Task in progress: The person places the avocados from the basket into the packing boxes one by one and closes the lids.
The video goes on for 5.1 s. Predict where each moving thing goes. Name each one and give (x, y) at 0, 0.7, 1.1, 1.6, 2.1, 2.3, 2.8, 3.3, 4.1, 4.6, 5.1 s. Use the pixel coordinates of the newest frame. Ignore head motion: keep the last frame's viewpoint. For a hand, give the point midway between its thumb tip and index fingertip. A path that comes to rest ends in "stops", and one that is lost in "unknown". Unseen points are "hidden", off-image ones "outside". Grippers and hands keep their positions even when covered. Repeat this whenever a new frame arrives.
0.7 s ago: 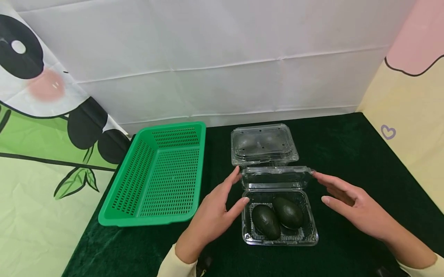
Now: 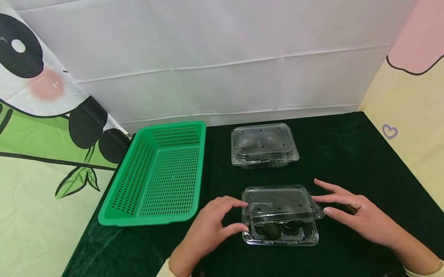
left hand: (241, 216) (243, 229) (243, 229) (242, 219) stops
right hand: (314, 204) (308, 214) (307, 215) (306, 211) (308, 212) (309, 211) (306, 218) (303, 214) (301, 210) stops

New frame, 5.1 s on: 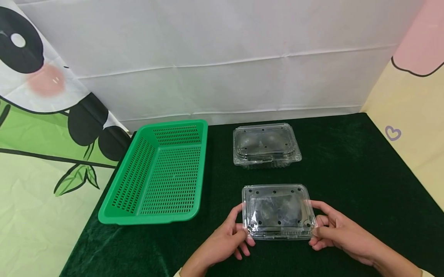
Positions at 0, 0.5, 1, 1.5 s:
clear plastic clamshell box with avocados: (278, 212) (279, 212) (278, 210) (284, 200)
left hand: (241, 216) (241, 217) (241, 215) (247, 205)
right hand: (302, 214) (302, 214) (303, 211) (307, 202)

